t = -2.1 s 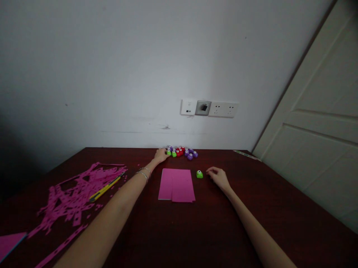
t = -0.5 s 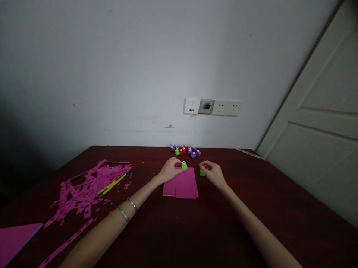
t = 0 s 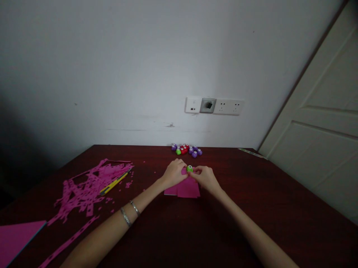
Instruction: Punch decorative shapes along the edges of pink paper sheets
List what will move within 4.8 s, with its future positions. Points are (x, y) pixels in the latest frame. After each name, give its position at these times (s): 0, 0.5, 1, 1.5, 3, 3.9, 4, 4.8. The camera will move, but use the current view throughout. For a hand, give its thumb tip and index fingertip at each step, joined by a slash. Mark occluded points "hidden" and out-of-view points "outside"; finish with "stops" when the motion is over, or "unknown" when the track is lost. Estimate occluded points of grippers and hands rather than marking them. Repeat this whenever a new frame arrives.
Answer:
green one-eyed paper punch: (190, 169) (192, 171) (198, 168) (201, 172) (198, 175) stops
left hand: (188, 173)/(187, 170) (190, 175)/(189, 171) (181, 171)/(181, 170) (180, 180)/(178, 174) (180, 171)/(180, 173) stops
right hand: (189, 172)/(191, 173) (191, 174)/(193, 177) (199, 171)/(200, 171) (202, 175)/(202, 175) (197, 178)/(201, 180) (196, 178)/(199, 179) (197, 178)/(199, 179) (196, 179)/(196, 180)

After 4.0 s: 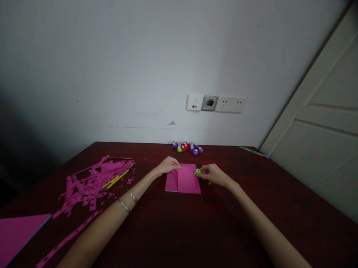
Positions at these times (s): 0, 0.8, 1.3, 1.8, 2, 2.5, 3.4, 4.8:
green one-eyed paper punch: (197, 172) (197, 173) (197, 174) (197, 173) (197, 172) (197, 173) (193, 175) (193, 178)

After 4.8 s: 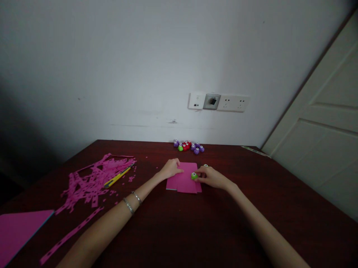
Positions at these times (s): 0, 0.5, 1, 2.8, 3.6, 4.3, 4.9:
green one-eyed paper punch: (194, 176) (194, 177) (194, 177) (194, 177) (194, 176) (195, 177) (205, 176)
left hand: (183, 172)/(180, 168) (189, 164)/(185, 170) (196, 167)/(188, 178) unknown
right hand: (195, 180)/(196, 179) (194, 170)/(199, 175) (191, 172)/(197, 180) (192, 176)/(199, 181) (195, 173)/(200, 177) (196, 179)/(195, 176) (207, 179)/(206, 175)

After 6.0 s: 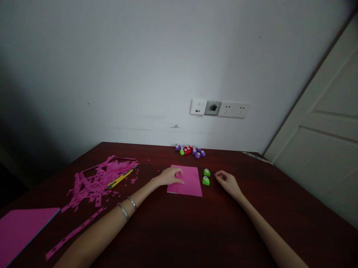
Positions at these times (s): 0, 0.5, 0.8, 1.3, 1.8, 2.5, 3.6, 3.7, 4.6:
purple one-eyed paper punch: (178, 148) (178, 148) (178, 148) (178, 148) (179, 146) (179, 149) (181, 164) (182, 166) (189, 173)
left hand: (184, 184)/(182, 176) (182, 172)/(180, 169) (175, 152)/(173, 151) (178, 151)/(176, 150) (179, 150)/(177, 150) (179, 152)/(176, 152) (182, 169)/(181, 166) (184, 172)/(183, 168) (190, 179)/(190, 174)
right hand: (217, 176)/(216, 178) (217, 176)/(216, 178) (217, 176)/(216, 178) (219, 175)/(218, 176) (220, 174)/(218, 175) (220, 174)/(217, 176) (212, 172)/(210, 171) (205, 172)/(203, 170) (192, 180)/(190, 175)

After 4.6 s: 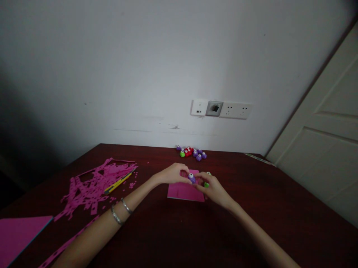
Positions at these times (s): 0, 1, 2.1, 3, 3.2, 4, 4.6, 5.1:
purple one-eyed paper punch: (192, 179) (202, 182) (201, 186) (200, 182) stops
left hand: (192, 184)/(192, 179) (183, 181)/(180, 175) (181, 173)/(180, 173) stops
right hand: (194, 185)/(192, 179) (203, 189)/(203, 185) (203, 192)/(203, 189) (201, 187)/(202, 185) stops

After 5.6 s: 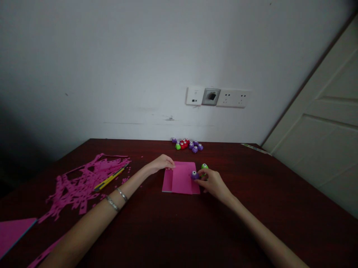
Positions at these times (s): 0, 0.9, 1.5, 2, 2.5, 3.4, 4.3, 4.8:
purple one-eyed paper punch: (194, 175) (192, 180) (191, 181) stops
left hand: (175, 168)/(175, 168) (174, 169)/(175, 170) (181, 184)/(181, 172) (180, 191)/(181, 175) (184, 175)/(180, 171) (197, 180)/(187, 187) (193, 179)/(184, 186) (195, 182)/(184, 181)
right hand: (195, 180)/(197, 177) (195, 184)/(193, 178) (195, 186)/(192, 178) (195, 186)/(192, 180) (194, 177)/(200, 182) (187, 177)/(199, 187) (192, 187)/(203, 191) (190, 179)/(200, 189)

